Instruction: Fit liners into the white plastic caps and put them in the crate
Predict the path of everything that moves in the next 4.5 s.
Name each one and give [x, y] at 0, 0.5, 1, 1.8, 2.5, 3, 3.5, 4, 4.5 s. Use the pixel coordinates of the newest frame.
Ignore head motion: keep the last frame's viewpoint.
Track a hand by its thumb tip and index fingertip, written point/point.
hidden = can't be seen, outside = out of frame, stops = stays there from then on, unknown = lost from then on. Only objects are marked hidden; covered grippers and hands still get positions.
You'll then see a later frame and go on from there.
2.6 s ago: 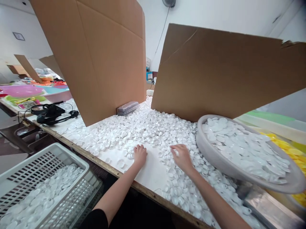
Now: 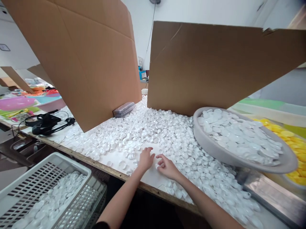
white plastic cap: hidden hidden hidden hidden hidden hidden [155, 172] [158, 163] [152, 167]
left hand: [152, 154]/[152, 149] [141, 146]/[141, 144] [145, 158]/[146, 159] [153, 157]/[152, 157] [103, 157]/[102, 156] [129, 151]/[129, 149] [154, 154]/[155, 152] [151, 168]/[150, 158] [150, 160]/[150, 161]
right hand: [159, 168]/[155, 161] [154, 173]/[150, 168] [156, 162]/[154, 159] [154, 169]/[153, 166] [145, 153]/[142, 151] [148, 162]/[148, 161] [158, 168]/[153, 167] [159, 161]/[158, 159] [152, 165]/[153, 164]

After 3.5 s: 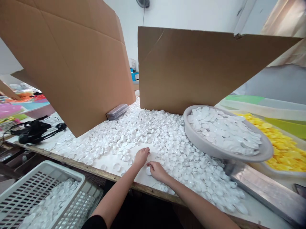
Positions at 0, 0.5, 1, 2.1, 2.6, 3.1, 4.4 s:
white plastic cap: [149, 171] [152, 162] [146, 166] hidden [125, 183] hidden hidden
left hand: [148, 153]/[149, 152] [145, 168]/[144, 158] [144, 160]/[144, 161] [149, 159]/[147, 158] [120, 174]/[125, 180] unknown
right hand: [151, 167]/[147, 166] [153, 160]/[152, 158] [146, 165]/[147, 164] [150, 168]/[149, 167] [126, 186]/[128, 185] [155, 174]/[154, 174] [134, 149]/[133, 146]

